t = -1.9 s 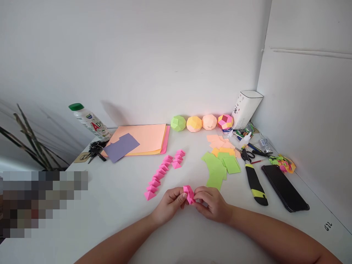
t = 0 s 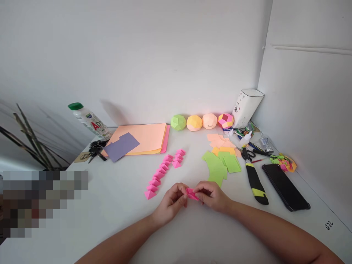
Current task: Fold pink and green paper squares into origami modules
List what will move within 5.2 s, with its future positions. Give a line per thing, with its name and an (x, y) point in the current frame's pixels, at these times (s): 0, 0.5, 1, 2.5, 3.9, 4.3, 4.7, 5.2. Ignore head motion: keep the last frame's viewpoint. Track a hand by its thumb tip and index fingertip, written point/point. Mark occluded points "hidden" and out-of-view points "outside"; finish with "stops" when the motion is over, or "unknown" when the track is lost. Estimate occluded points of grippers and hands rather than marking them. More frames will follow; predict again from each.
left hand: (188, 194)/(186, 196) (191, 195)/(190, 199) (189, 191)/(186, 197) (191, 195)/(196, 200) (192, 200)/(194, 206) (194, 196)/(192, 205) (192, 192)/(188, 200) (191, 193)/(188, 201)
right hand: (196, 194)/(194, 196) (194, 199)/(191, 198) (195, 201)/(192, 202) (192, 195)/(194, 198) (193, 194)/(196, 197) (193, 193)/(196, 196) (193, 196)/(195, 197) (196, 198)/(199, 198)

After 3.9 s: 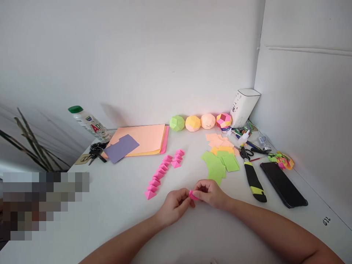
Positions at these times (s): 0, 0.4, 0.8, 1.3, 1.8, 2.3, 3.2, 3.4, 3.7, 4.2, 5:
left hand: (191, 199)/(194, 205) (194, 195)/(191, 204) (191, 191)/(188, 199) (190, 192)/(187, 200) (190, 190)/(189, 199) (187, 191)/(192, 196) (188, 191)/(193, 187) (189, 193)/(195, 189) (189, 195)/(194, 188) (189, 196)/(193, 185) (187, 195)/(193, 185)

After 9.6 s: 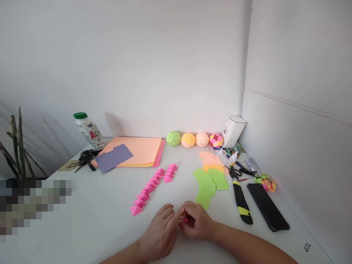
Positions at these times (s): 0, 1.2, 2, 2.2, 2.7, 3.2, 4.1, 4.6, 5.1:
pink origami module: (185, 220) (184, 201) (185, 201) (185, 200) (186, 199) (187, 199) (186, 203) (187, 201) (185, 198)
left hand: (174, 225)/(187, 208) (186, 199)/(184, 204) (185, 203)/(188, 196) (186, 202)/(189, 195) (187, 202)/(190, 195) (185, 204)/(189, 196) (184, 206)/(182, 212) (184, 204)/(180, 211) (181, 198)/(178, 210)
right hand: (182, 222)/(181, 222) (188, 206)/(182, 203) (186, 207)/(184, 209) (186, 204)/(187, 209) (188, 201)/(191, 203) (187, 202)/(192, 210) (188, 207)/(191, 212) (190, 204)/(193, 212) (192, 201)/(189, 201)

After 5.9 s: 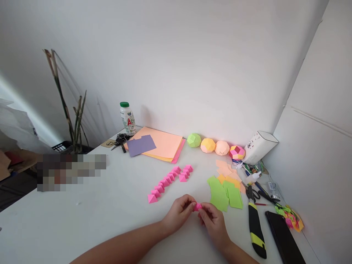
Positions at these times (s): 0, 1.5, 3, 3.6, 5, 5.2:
pink origami module: (197, 208) (181, 180) stops
left hand: (196, 202)/(196, 208) (205, 257)/(208, 211) (204, 246)/(204, 211) (204, 241)/(205, 206) (204, 238)/(203, 208) (203, 237)/(203, 208)
right hand: (200, 209)/(197, 210) (186, 182)/(183, 187) (212, 209)/(208, 202) (194, 184)/(193, 172) (212, 207)/(213, 194) (215, 204)/(216, 192)

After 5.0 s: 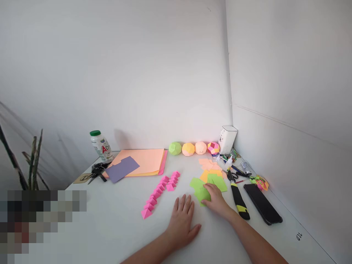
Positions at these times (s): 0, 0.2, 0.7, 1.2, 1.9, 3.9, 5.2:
green paper square: (202, 194) (204, 192) (207, 189) (205, 188) (206, 187) (204, 185) (201, 185)
left hand: (201, 225)/(196, 202) (200, 225)/(195, 202) (200, 240)/(205, 226) (212, 242)/(217, 247) (205, 262)/(200, 218) unknown
right hand: (203, 199)/(202, 187) (205, 195)/(203, 185) (208, 187)/(208, 192) (210, 185)/(209, 189) (214, 183)/(212, 186) (193, 211)/(190, 212) (208, 190)/(206, 193)

